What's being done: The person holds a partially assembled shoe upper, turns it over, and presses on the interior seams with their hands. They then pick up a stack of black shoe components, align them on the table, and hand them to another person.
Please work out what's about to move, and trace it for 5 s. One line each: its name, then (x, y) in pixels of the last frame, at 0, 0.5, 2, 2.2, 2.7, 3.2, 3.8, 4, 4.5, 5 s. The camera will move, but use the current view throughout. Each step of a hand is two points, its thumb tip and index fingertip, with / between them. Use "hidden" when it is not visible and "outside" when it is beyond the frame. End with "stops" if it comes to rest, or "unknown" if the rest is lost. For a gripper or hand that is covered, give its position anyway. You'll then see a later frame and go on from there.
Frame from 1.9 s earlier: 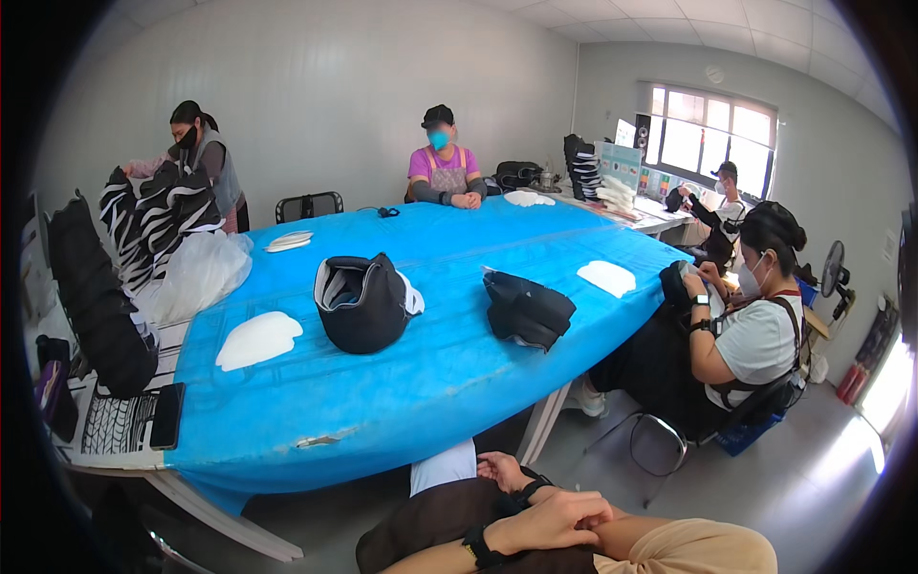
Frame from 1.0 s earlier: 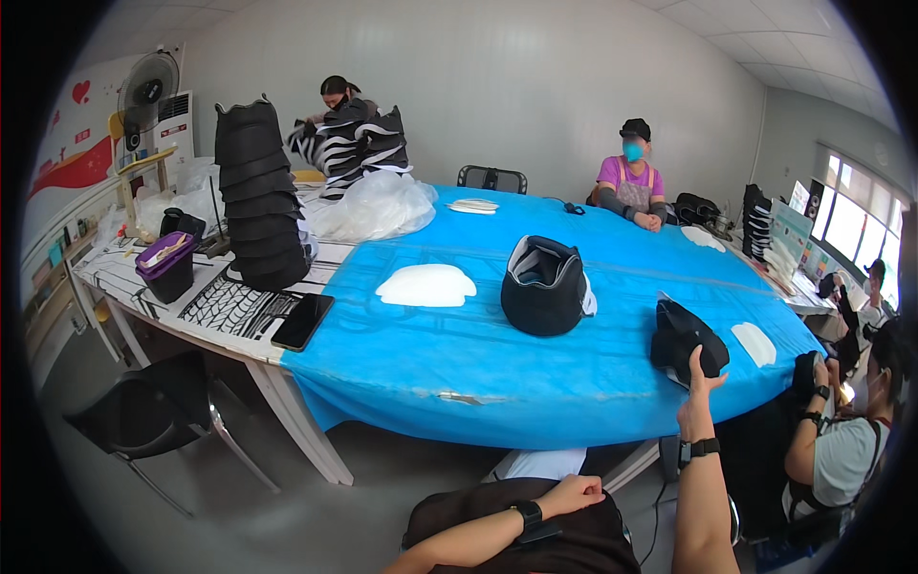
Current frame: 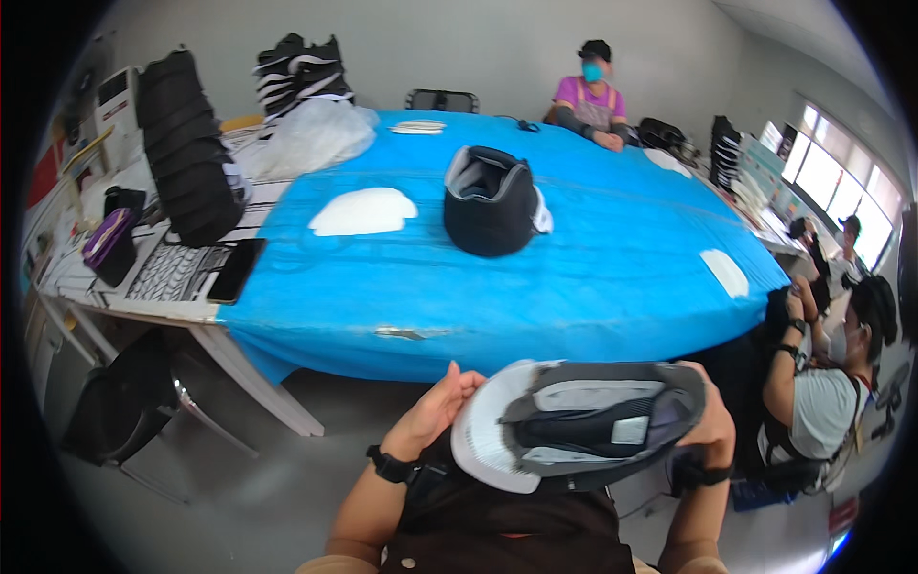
black shoe upper with grey lining and white toe: (577, 425) (553, 438) (533, 443) (531, 439) (537, 439) (523, 422) (535, 428) (544, 425) (551, 458) (530, 456)
left hand: (452, 360)/(496, 385) (475, 417)/(466, 416) (503, 465)/(512, 439) (492, 432)/(502, 426) (493, 428)/(497, 423) (462, 387)/(486, 395) (481, 403)/(495, 417) (479, 391)/(502, 403) (501, 411)/(514, 426) (457, 452)/(468, 455)
right hand: (664, 451)/(668, 366) (644, 428)/(620, 376) (594, 417)/(586, 396) (592, 416)/(587, 391) (594, 394)/(588, 381) (600, 392)/(593, 383) (592, 399)/(597, 401) (629, 379)/(607, 377) (647, 411)/(603, 403) (644, 424)/(598, 404)

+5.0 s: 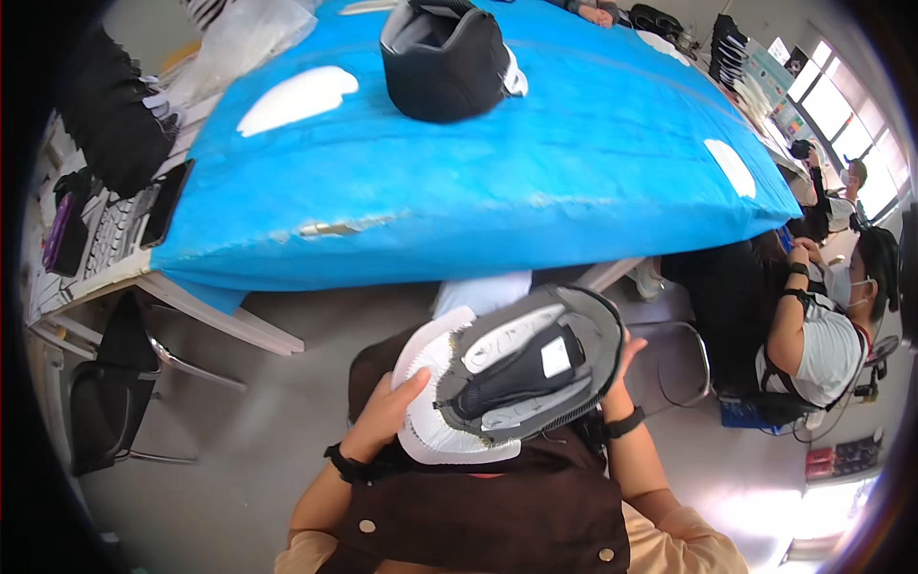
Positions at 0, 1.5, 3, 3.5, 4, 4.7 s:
black shoe upper with grey lining and white toe: (509, 373) (641, 366) stops
white heel stiffener sheet: (297, 99) (289, 111) (596, 299) (591, 295) hidden hidden
left hand: (425, 368)/(442, 367) (280, 117)/(272, 100) (480, 365)/(497, 315) (502, 382)/(518, 363) (543, 447)/(514, 312) (511, 406)/(476, 296)
right hand: (644, 333)/(590, 302) (603, 307)/(596, 286) (546, 303)/(532, 284) (539, 307)/(582, 260) (508, 341)/(492, 277) (508, 331)/(479, 313)

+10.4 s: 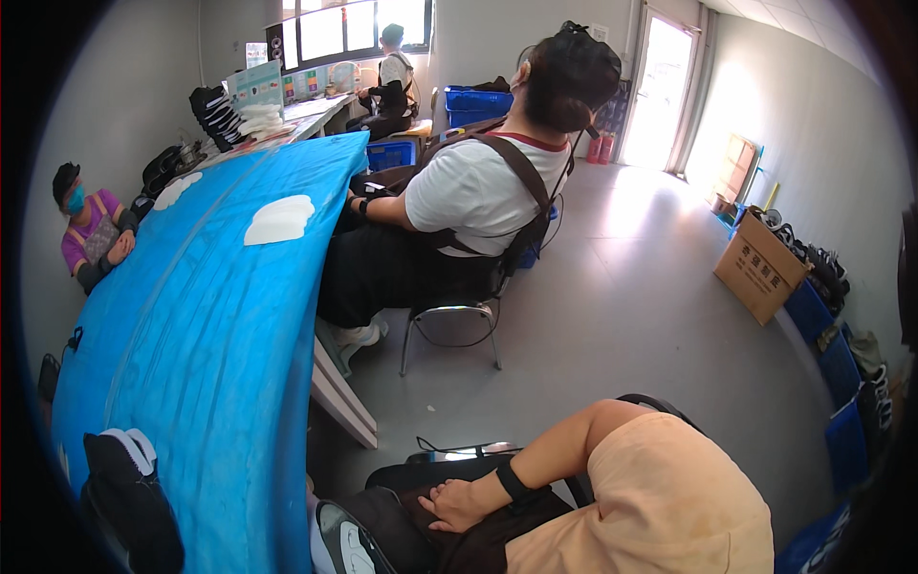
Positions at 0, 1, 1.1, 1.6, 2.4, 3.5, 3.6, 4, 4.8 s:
black shoe upper with grey lining and white toe: (366, 537) (366, 537) (366, 537) (366, 537) (372, 541) (376, 568) outside outside outside
white heel stiffener sheet: hidden hidden hidden hidden hidden outside outside outside (384, 532)
right hand: (434, 525)/(422, 495) (423, 526)/(408, 498) (423, 526)/(408, 498) (422, 529)/(406, 501) (389, 484)/(385, 481) (332, 464)/(323, 455) (330, 470)/(314, 463) (355, 513)/(323, 523) (359, 506)/(330, 525)

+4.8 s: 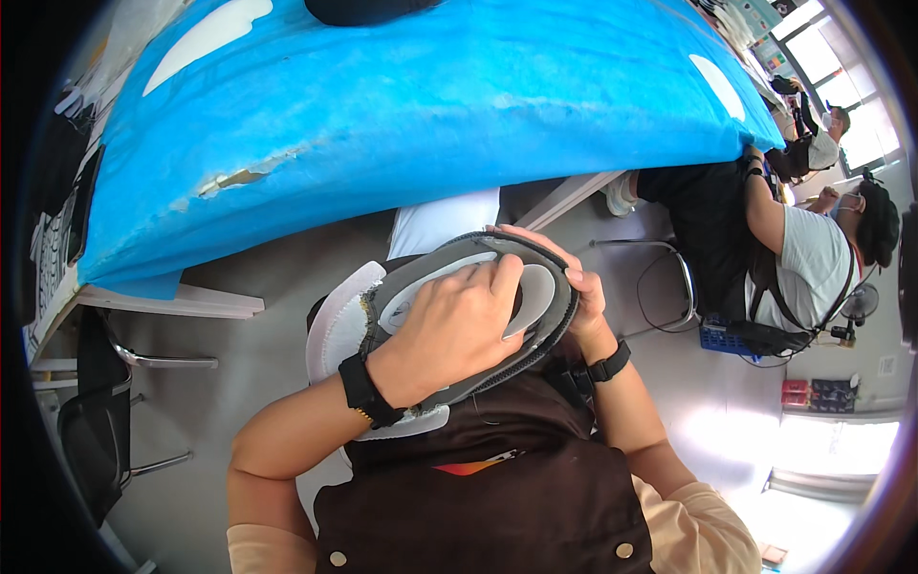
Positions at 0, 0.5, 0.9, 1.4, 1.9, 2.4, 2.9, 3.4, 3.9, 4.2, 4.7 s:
black shoe upper with grey lining and white toe: (438, 327) (441, 330) (444, 331) (438, 320) (417, 332) (416, 321) (421, 329) (430, 330) stops
white heel stiffener sheet: (534, 296) (539, 300) (540, 301) (541, 289) hidden hidden hidden (517, 295) (518, 299) (518, 296) (515, 289)
left hand: (516, 320)/(506, 273) (522, 321)/(514, 280) (528, 323)/(516, 281) (533, 308)/(516, 271) (518, 325)/(500, 283) (511, 325)/(496, 283) (492, 339)/(507, 281) (498, 275)/(481, 268) (502, 267)/(484, 263) (504, 263)/(484, 266) (489, 271)/(493, 249)
right hand: (581, 267)/(502, 227) (580, 272)/(502, 226) (581, 270)/(502, 228) (577, 257)/(501, 215) (529, 294)/(537, 281) (523, 292)/(522, 265) (530, 295)/(525, 267) (531, 294)/(522, 265) (533, 299)/(535, 289) (533, 300)/(534, 291) (526, 299)/(516, 255)

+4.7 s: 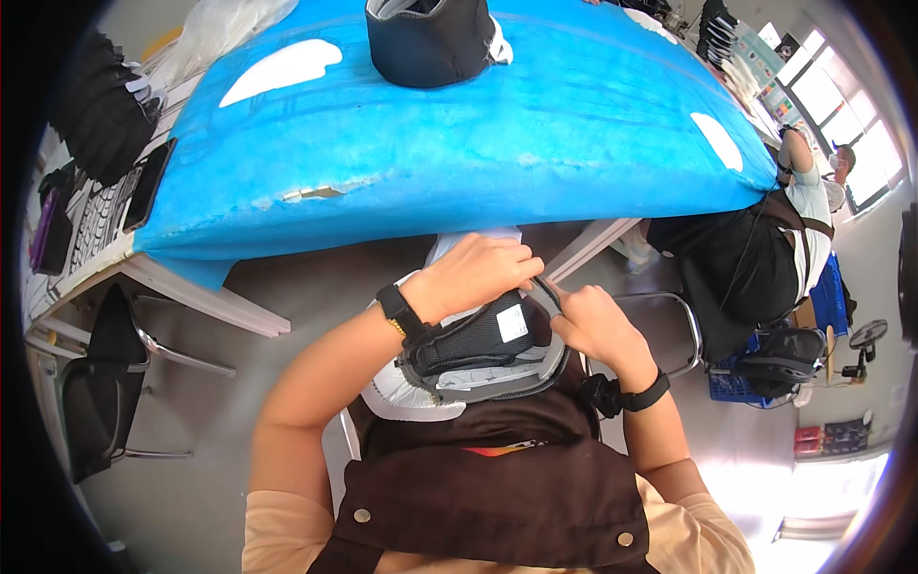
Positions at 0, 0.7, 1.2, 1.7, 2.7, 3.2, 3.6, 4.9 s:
black shoe upper with grey lining and white toe: (470, 342) (585, 132) (573, 187) (530, 266) (536, 269) (511, 268) (512, 291) (512, 297)
white heel stiffener sheet: (545, 304) (461, 156) (489, 280) (470, 347) (473, 358) (474, 362) (475, 359) (470, 355)
left hand: (523, 286)/(527, 265) (476, 197)/(481, 189) (496, 286)/(494, 275) (458, 346)/(444, 310) (445, 328)/(434, 327) (454, 329)/(444, 316) (455, 328)/(455, 338) (465, 339)/(451, 348)
right hand: (555, 315)/(546, 278) (518, 285)/(529, 237) (544, 287)/(532, 279) (512, 360)/(507, 328) (480, 328)/(477, 316) (457, 356)/(466, 335) (463, 359)/(471, 338) (465, 358)/(472, 326)

